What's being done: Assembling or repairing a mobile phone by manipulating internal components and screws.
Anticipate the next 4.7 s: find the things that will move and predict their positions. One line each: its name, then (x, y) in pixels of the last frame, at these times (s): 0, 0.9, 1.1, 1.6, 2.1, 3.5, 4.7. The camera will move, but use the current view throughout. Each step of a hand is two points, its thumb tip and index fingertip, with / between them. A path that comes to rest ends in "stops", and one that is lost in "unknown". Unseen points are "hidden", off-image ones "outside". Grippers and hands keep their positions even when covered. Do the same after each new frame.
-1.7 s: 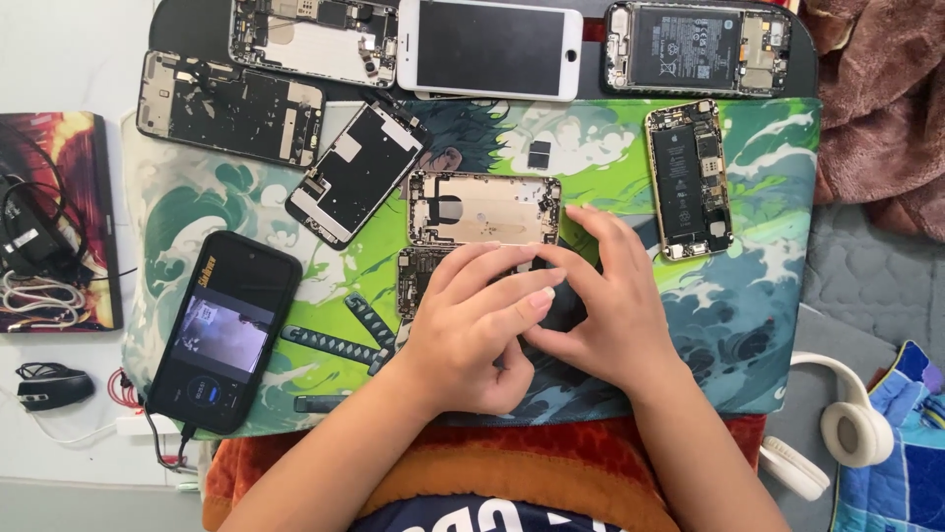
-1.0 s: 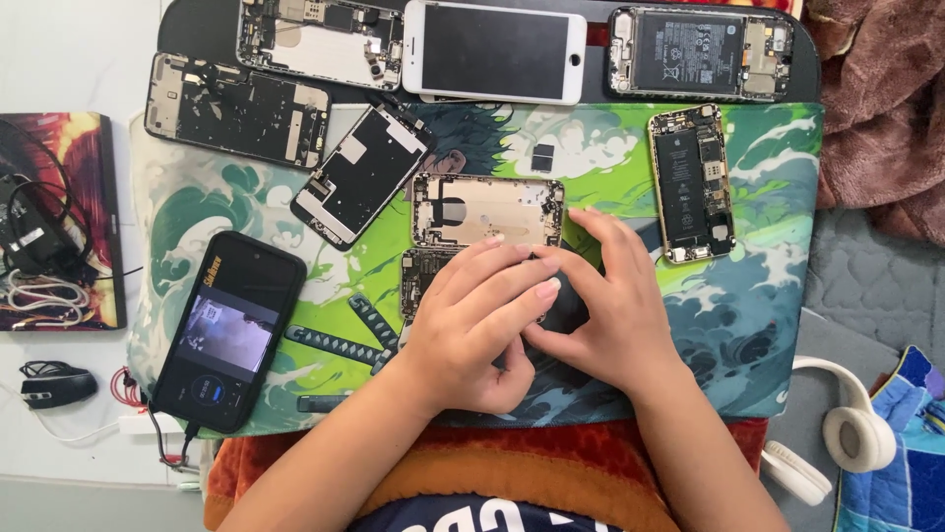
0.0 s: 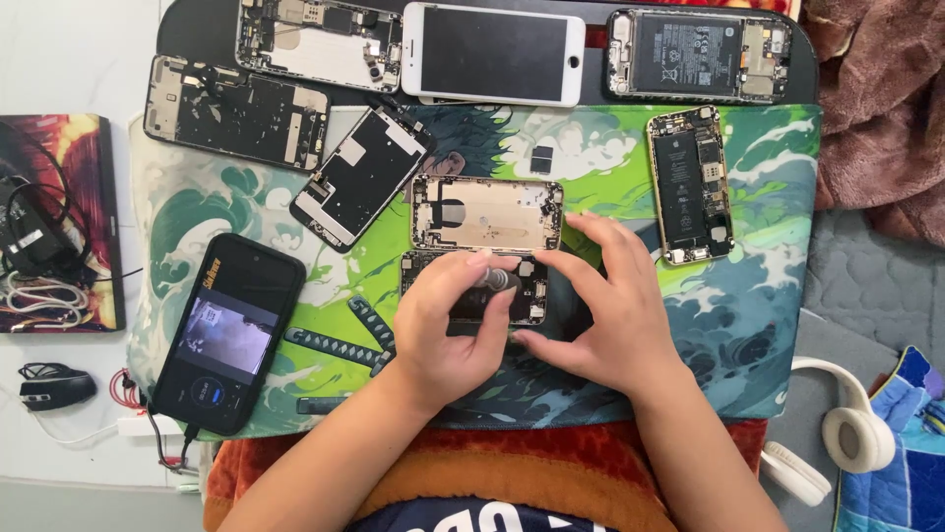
silver precision screwdriver: (495, 279) (411, 255) (412, 254) (489, 265) (515, 279) hidden (483, 275)
left hand: (506, 286)/(487, 252) (430, 264)/(369, 226) (432, 262)/(370, 225) (502, 278)/(478, 235) (525, 287)/(524, 253) (508, 320)/(566, 288) (499, 284)/(459, 245)
right hand: (519, 325)/(536, 254) (484, 230)/(488, 234) (479, 231)/(482, 230) (504, 325)/(520, 244) (513, 315)/(528, 253) (514, 315)/(524, 250) (530, 284)/(534, 284)

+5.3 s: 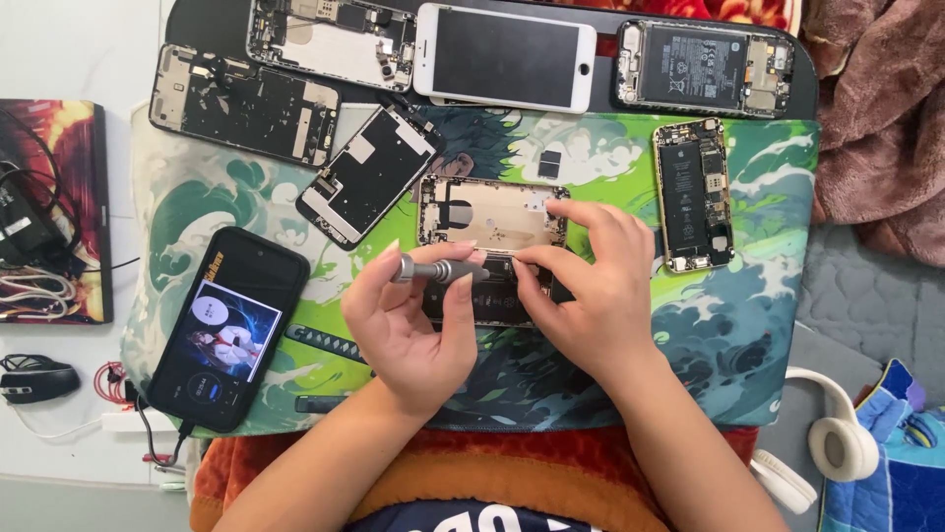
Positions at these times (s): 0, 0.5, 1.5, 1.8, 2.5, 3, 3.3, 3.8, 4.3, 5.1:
silver precision screwdriver: (446, 270) (442, 268) (542, 305) (543, 304) (558, 339) (548, 336) (552, 332) hidden hidden (501, 298)
left hand: (466, 275)/(394, 247) (462, 272)/(391, 240) (549, 310)/(556, 280) (546, 309)/(556, 279) (542, 363)/(594, 354) (533, 365)/(569, 342) (533, 364)/(583, 334) (532, 356)/(573, 323) (545, 344)/(579, 313) (513, 308)/(489, 270)
right hand: (517, 253)/(521, 257) (508, 230)/(514, 234) (534, 312)/(545, 247) (539, 312)/(545, 248) (532, 305)/(550, 248) (542, 310)/(550, 248) (534, 315)/(550, 251) (534, 308)/(550, 247) (537, 311)/(549, 249) (533, 296)/(535, 297)

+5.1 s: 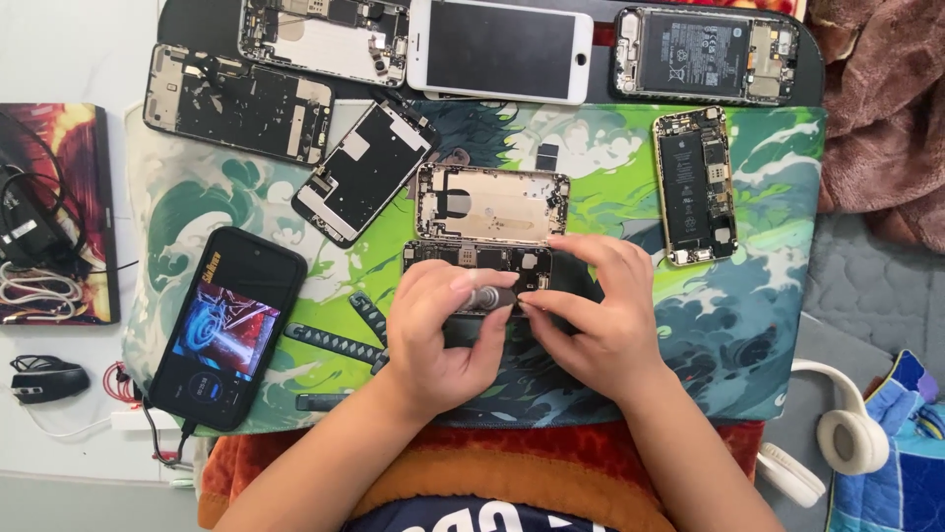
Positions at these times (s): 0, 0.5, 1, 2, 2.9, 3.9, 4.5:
silver precision screwdriver: (487, 297) (412, 281) (474, 277) (536, 301) (541, 307) (505, 296) (528, 295)
left hand: (500, 306)/(473, 269) (435, 290)/(363, 258) (490, 289)/(448, 257) (537, 310)/(542, 292) (524, 347)/(567, 310) (514, 300)/(502, 269) (530, 299)/(539, 271)
right hand: (524, 295)/(525, 296) (483, 221)/(484, 223) (520, 323)/(542, 231) (524, 310)/(536, 241) (520, 307)/(536, 242) (521, 295)/(525, 296) (524, 316)/(531, 246)

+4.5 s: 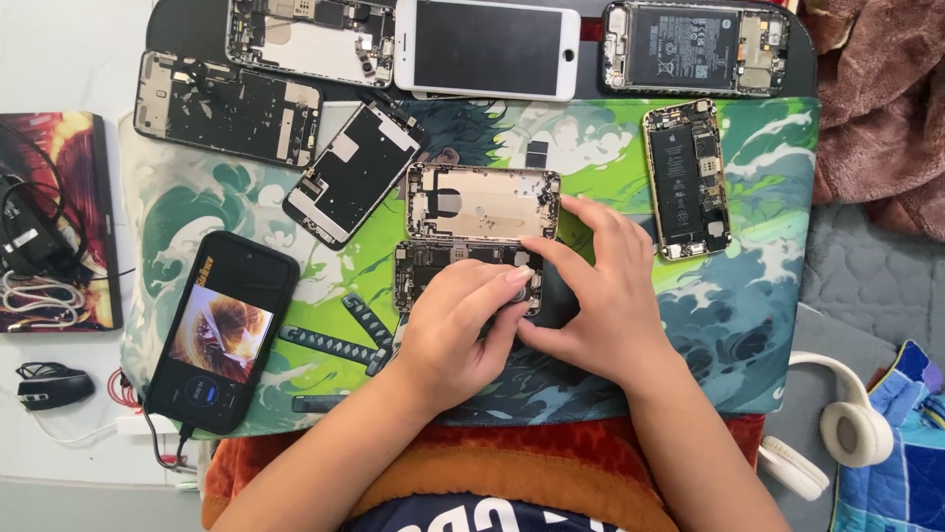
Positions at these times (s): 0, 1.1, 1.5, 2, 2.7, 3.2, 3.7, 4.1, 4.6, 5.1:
silver precision screwdriver: (518, 290) (534, 308) (504, 290) (516, 289) (512, 286) (506, 286) (506, 281) (494, 277) (495, 278) (446, 274)
left hand: (522, 294)/(528, 265) (513, 322)/(562, 315) (514, 298)/(502, 268) (522, 298)/(520, 265) (518, 296)/(516, 261) (512, 293)/(503, 259) (512, 288)/(503, 254) (505, 283)/(492, 248) (508, 285)/(491, 248) (466, 278)/(416, 248)
right hand: (520, 311)/(525, 240) (510, 306)/(524, 243) (513, 312)/(524, 256) (518, 314)/(525, 280) (526, 303)/(537, 291) (525, 302)/(533, 291) (526, 299)/(535, 290) (524, 293)/(532, 293) (530, 288)/(538, 290) (531, 251)/(536, 256)

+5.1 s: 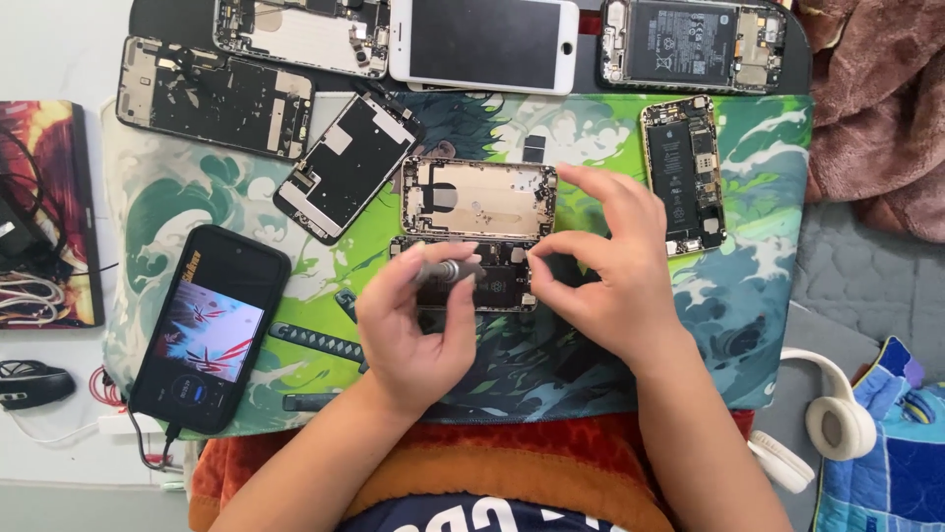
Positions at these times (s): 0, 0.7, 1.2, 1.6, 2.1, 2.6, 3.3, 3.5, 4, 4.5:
silver precision screwdriver: (449, 272) (445, 258) (436, 253) (344, 231) (376, 227) (530, 284) (518, 279) (501, 279) (492, 278) (305, 272)
left hand: (469, 276)/(419, 245) (464, 265)/(416, 235) (453, 262)/(394, 235) (359, 243)/(275, 220) (391, 238)/(314, 203) (533, 295)/(524, 275) (523, 290)/(503, 265) (514, 286)/(480, 259) (509, 282)/(479, 257) (308, 294)/(296, 239)
right hand: (532, 250)/(538, 255) (583, 242)/(587, 249) (710, 207)/(660, 216) (821, 213)/(716, 176) (829, 216)/(724, 190) (835, 215)/(731, 197) (712, 231)/(692, 201) (540, 295)/(545, 264) (530, 276)/(528, 272) (535, 274)/(531, 275)

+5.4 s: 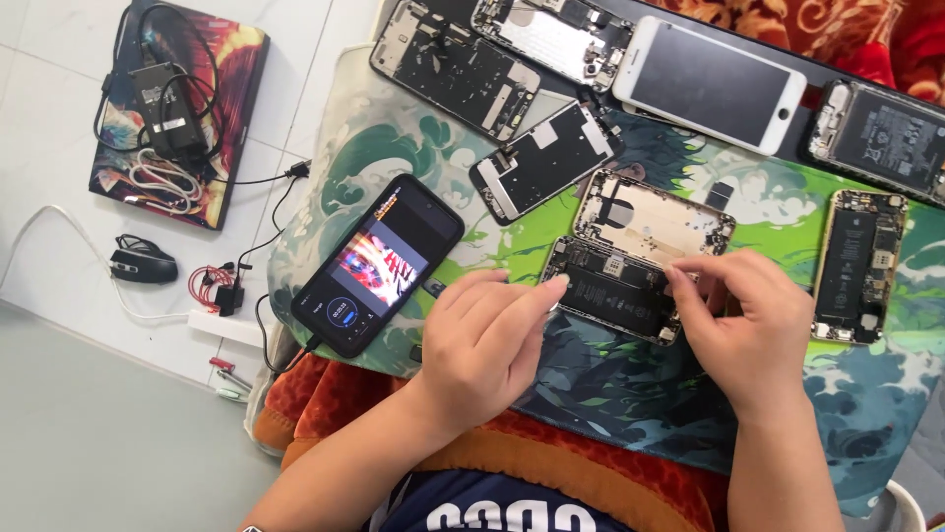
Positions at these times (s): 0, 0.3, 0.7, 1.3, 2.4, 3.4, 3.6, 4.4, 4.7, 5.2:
silver precision screwdriver: hidden hidden hidden (664, 192) (688, 236) (699, 253) (702, 255) (709, 263) (713, 296) (728, 289)
left hand: (545, 307)/(558, 281) (512, 303)/(503, 302) (505, 305)/(494, 303) (682, 214)/(681, 165) (703, 245)/(696, 211) (718, 256)/(714, 227) (725, 260)/(726, 232) (716, 278)/(724, 226) (724, 315)/(732, 264) (735, 303)/(750, 256)
right hand: (677, 275)/(679, 268) (655, 254)/(659, 247) (650, 247)/(657, 245) (730, 288)/(733, 289) (686, 276)/(694, 261) (682, 277)/(684, 270) (686, 275)/(685, 272) (690, 319)/(725, 283) (675, 339)/(722, 290) (676, 342)/(718, 291)

